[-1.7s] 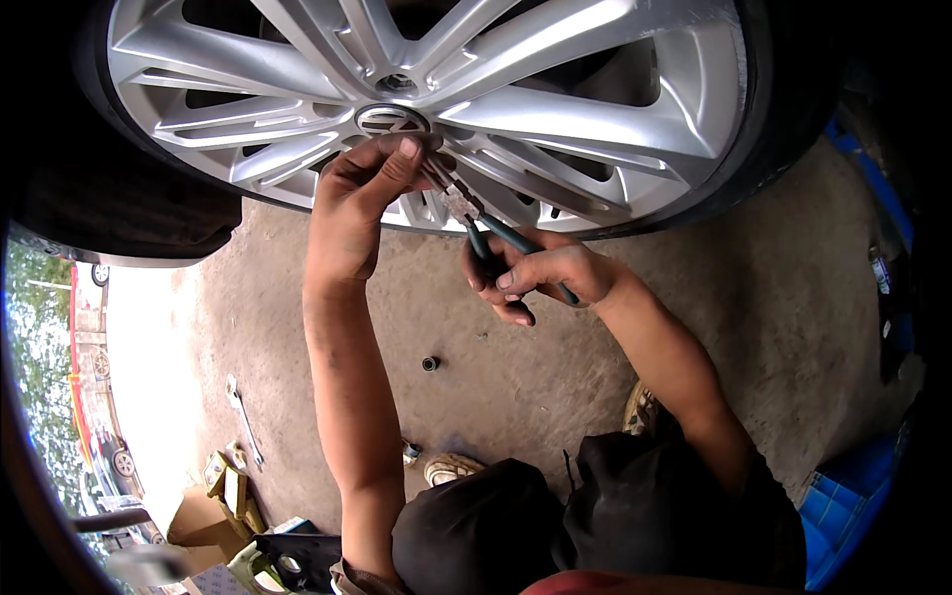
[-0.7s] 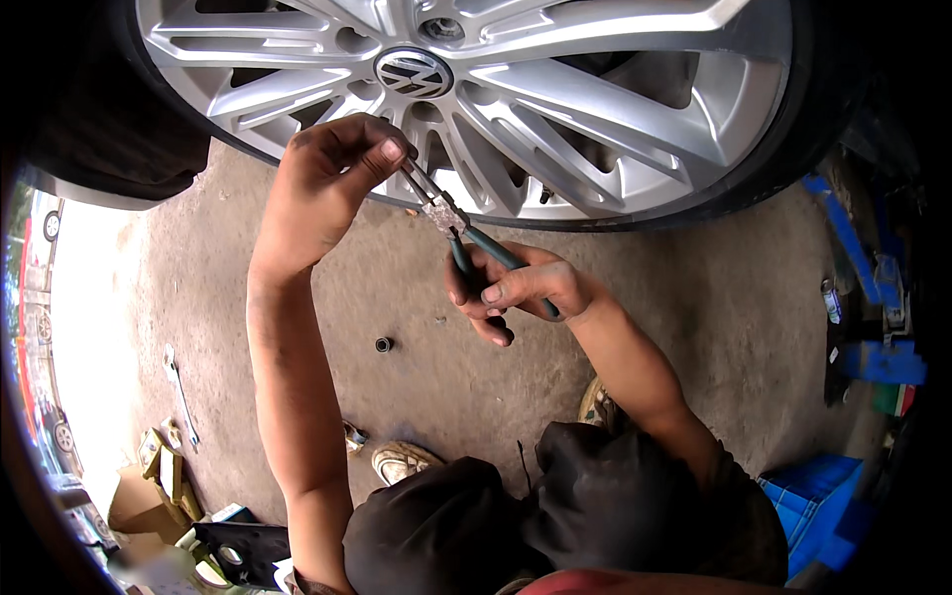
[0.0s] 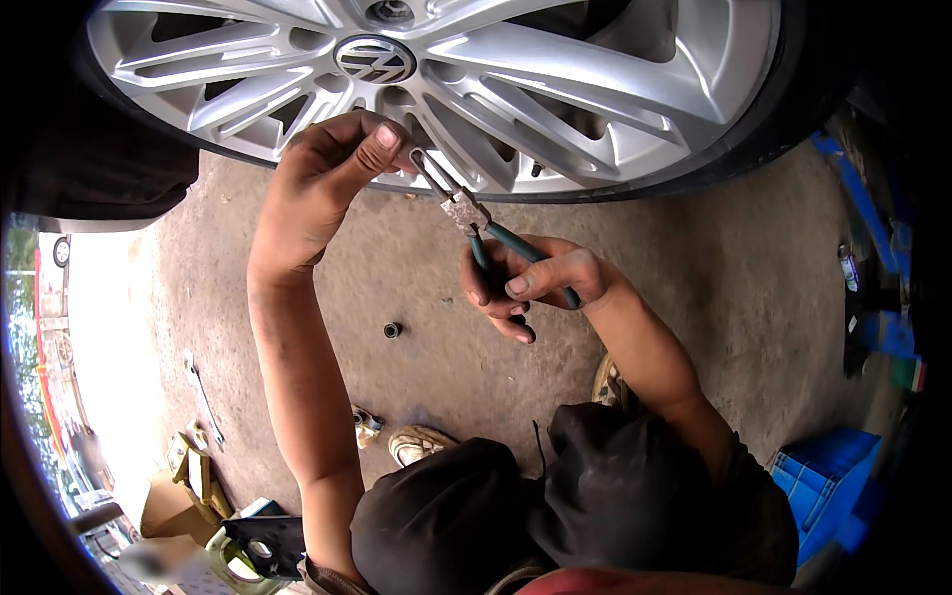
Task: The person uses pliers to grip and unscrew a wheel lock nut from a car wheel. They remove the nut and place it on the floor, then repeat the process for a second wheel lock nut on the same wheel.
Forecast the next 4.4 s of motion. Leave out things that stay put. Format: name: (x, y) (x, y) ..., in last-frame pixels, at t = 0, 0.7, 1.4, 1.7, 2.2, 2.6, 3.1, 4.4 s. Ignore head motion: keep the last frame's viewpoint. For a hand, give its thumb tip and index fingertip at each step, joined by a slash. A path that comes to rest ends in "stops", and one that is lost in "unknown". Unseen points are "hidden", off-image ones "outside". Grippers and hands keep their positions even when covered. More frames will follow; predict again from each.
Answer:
green-handled pliers: (472, 219) (483, 218) (466, 244) (472, 255) (494, 225) (527, 216) stops
left hand: (395, 129)/(405, 146) (413, 125)/(425, 156) (367, 186)/(370, 212) (281, 303)/(280, 320) (332, 295)/(326, 302) (465, 254)/(471, 257) (476, 250)/(483, 252) (464, 232)/(488, 248)
right hand: (521, 294)/(483, 299) (535, 291)/(491, 303) (481, 299)/(465, 312) (479, 302)/(464, 301) (492, 282)/(462, 253) (525, 272)/(489, 235) (532, 279)/(496, 245) (527, 279)/(502, 257)

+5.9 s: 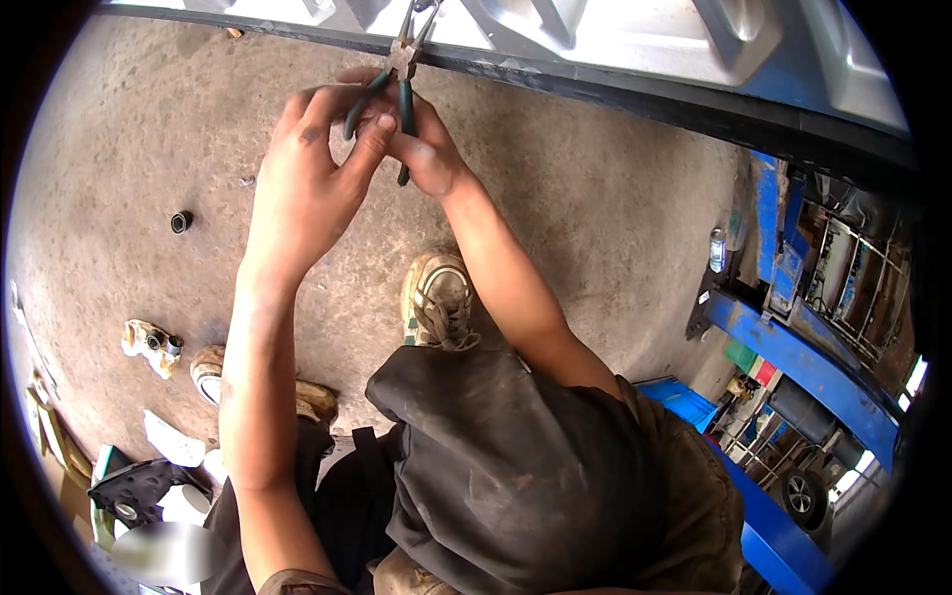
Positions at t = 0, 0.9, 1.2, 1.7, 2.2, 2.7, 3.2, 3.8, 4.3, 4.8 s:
green-handled pliers: (400, 67) (390, 61) (401, 53) (406, 52) (410, 49) (413, 49) (413, 46) (426, 51) (429, 56) (441, 53)
left hand: (389, 126)/(369, 84) (381, 112)/(370, 95) (370, 111)/(363, 94) (359, 104)/(355, 98) (356, 97)/(356, 96) (358, 97)/(357, 95) (360, 99)/(357, 97) (377, 103)/(371, 105) (394, 107)/(386, 104) (395, 108)/(373, 90)
right hand: (368, 132)/(347, 90) (370, 116)/(350, 79) (370, 107)/(351, 76) (386, 96)/(355, 76) (388, 95)/(354, 74) (392, 92)/(356, 76) (395, 92)/(357, 73) (421, 94)/(378, 91) (416, 102)/(390, 112) (427, 101)/(430, 121)

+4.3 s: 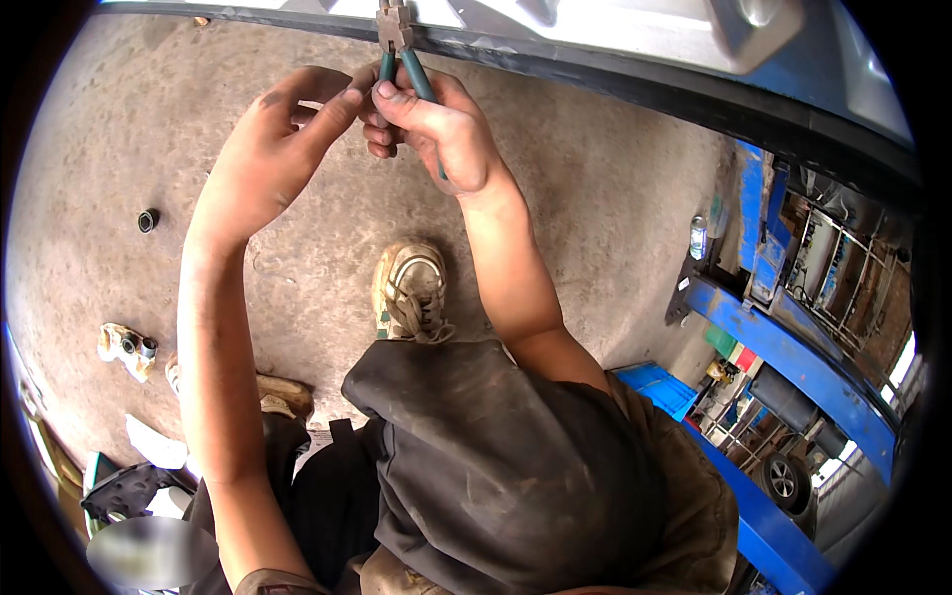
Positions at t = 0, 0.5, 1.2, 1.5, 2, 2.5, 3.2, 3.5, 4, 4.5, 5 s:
green-handled pliers: (396, 37) (408, 33) (425, 41) (432, 35) (453, 23) (459, 14) (477, 30) (478, 22) (482, 12) (453, 17) outside
left hand: (357, 93)/(350, 89) (358, 93)/(337, 75) (373, 20)/(377, 29) (381, 19)/(393, 38) (395, 5)/(412, 10) (410, 42)/(433, 16) (414, 12)/outside (410, 15)/outside (411, 24)/outside (397, 27)/outside outside
right hand: (380, 86)/(353, 98) (392, 85)/(396, 107) (407, 88)/(422, 109) (423, 86)/(449, 109) (463, 71)/(486, 99) (468, 52)/(498, 74) (470, 68)/(514, 108) (473, 61)/(526, 98) (503, 75)/(544, 94) (478, 76)/(516, 85) (430, 55)/(488, 55)

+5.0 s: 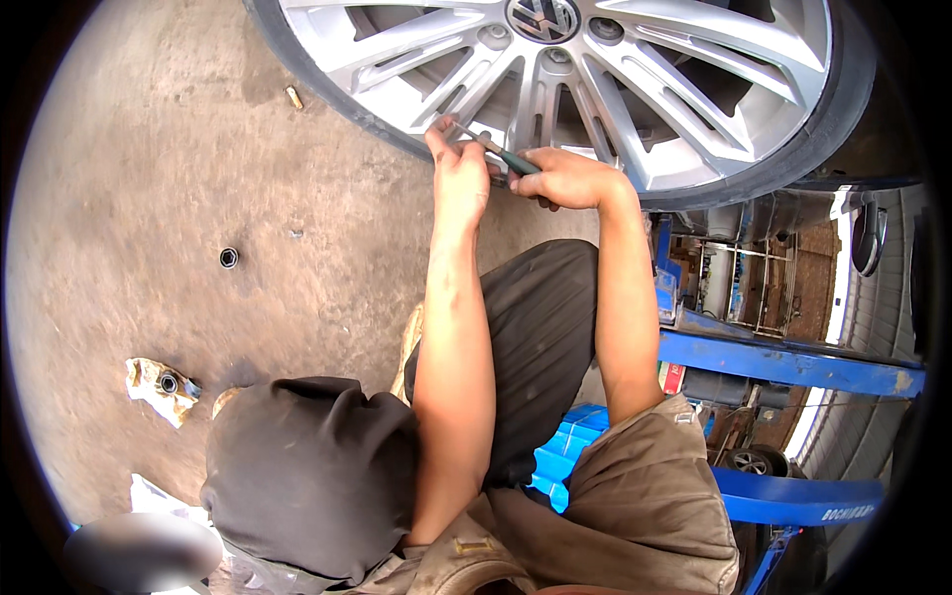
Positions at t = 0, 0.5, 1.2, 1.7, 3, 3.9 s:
green-handled pliers: (498, 152) (489, 116) (510, 128) (517, 131) (511, 128) (579, 77)
left hand: (477, 141)/(453, 121) (464, 104)/(437, 65) (492, 116)/(467, 71) (495, 119)/(475, 74) (490, 106)/(464, 60) (552, 106)/(545, 93)
right hand: (516, 185)/(527, 186) (497, 162)/(511, 151) (521, 179)/(535, 168) (523, 181)/(539, 171) (519, 178)/(530, 169) (588, 116)/(538, 115)

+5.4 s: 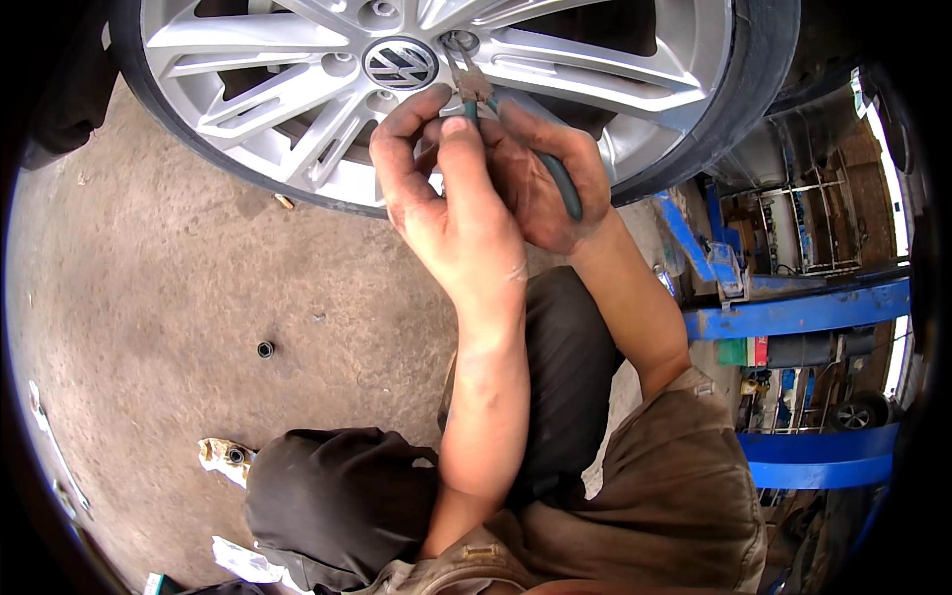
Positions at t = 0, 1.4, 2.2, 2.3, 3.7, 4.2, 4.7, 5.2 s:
green-handled pliers: (474, 92) (478, 106) (456, 108) (457, 106) (457, 97) (461, 98) (462, 95) (469, 103)
left hand: (454, 129)/(441, 104) (404, 154)/(408, 136) (391, 157)/(373, 127) (395, 156)/(377, 125) (412, 135)/(431, 153) (503, 143)/(476, 146) (492, 122)/(489, 142) (508, 138)/(503, 145)
right hand: (519, 96)/(445, 133) (509, 120)/(428, 152) (462, 129)/(376, 131) (462, 128)/(376, 130) (440, 94)/(410, 135) (459, 81)/(416, 145) (488, 82)/(429, 134) (490, 128)/(462, 150)

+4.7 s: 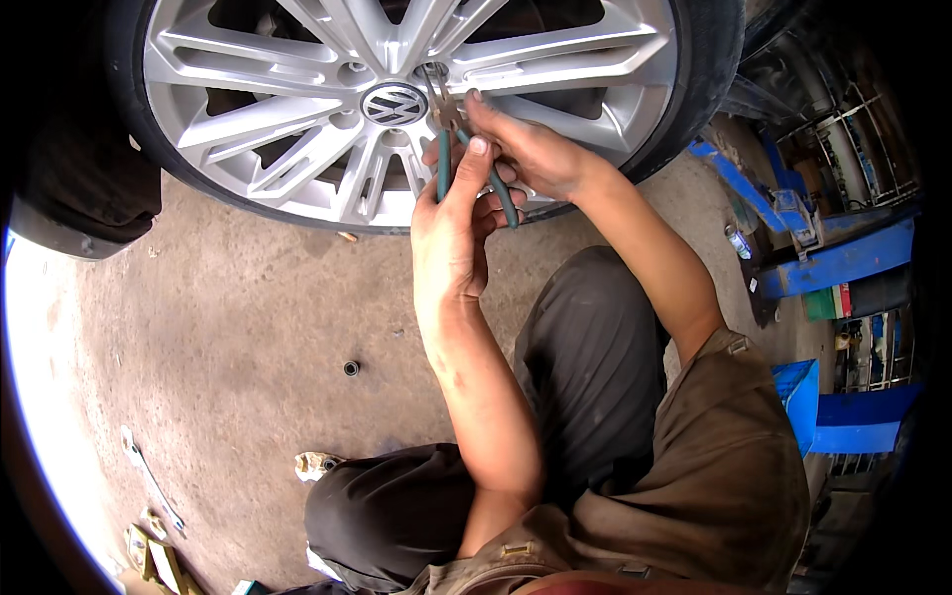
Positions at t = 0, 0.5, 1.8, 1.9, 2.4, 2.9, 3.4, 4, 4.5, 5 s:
green-handled pliers: (449, 120) (459, 125) (464, 119) (462, 120) (462, 124) (459, 119) (460, 121) (467, 119) (469, 114) (471, 106)
left hand: (473, 140)/(489, 154) (497, 148)/(503, 153) (475, 140)/(506, 139) (470, 139)/(507, 137) (459, 151)/(501, 141) (469, 137)/(505, 131) (483, 136)/(505, 133) (504, 145)/(519, 141) (507, 136)/(520, 133) (518, 142)/(526, 135)
right hand: (469, 102)/(437, 160) (484, 141)/(471, 166) (496, 129)/(462, 139) (497, 124)/(465, 144) (505, 116)/(469, 142) (514, 110)/(472, 127) (509, 121)/(476, 130) (535, 99)/(479, 131) (534, 104)/(488, 122) (537, 104)/(485, 125)

